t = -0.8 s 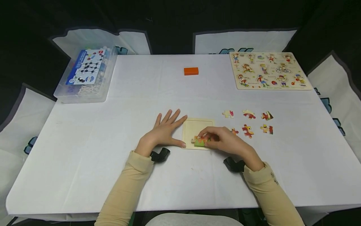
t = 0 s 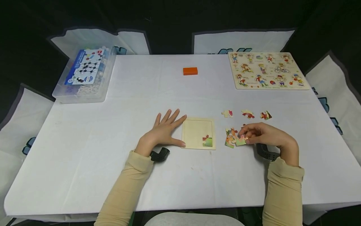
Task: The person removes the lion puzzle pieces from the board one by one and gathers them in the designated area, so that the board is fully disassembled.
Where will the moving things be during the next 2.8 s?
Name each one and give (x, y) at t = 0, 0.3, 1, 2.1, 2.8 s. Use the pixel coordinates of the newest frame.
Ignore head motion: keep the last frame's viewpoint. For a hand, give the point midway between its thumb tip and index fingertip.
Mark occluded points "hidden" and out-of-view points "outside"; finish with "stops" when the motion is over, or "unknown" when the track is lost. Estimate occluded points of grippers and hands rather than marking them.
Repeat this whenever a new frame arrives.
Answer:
right hand: (237, 138) (239, 137) (224, 130) (202, 140) unknown

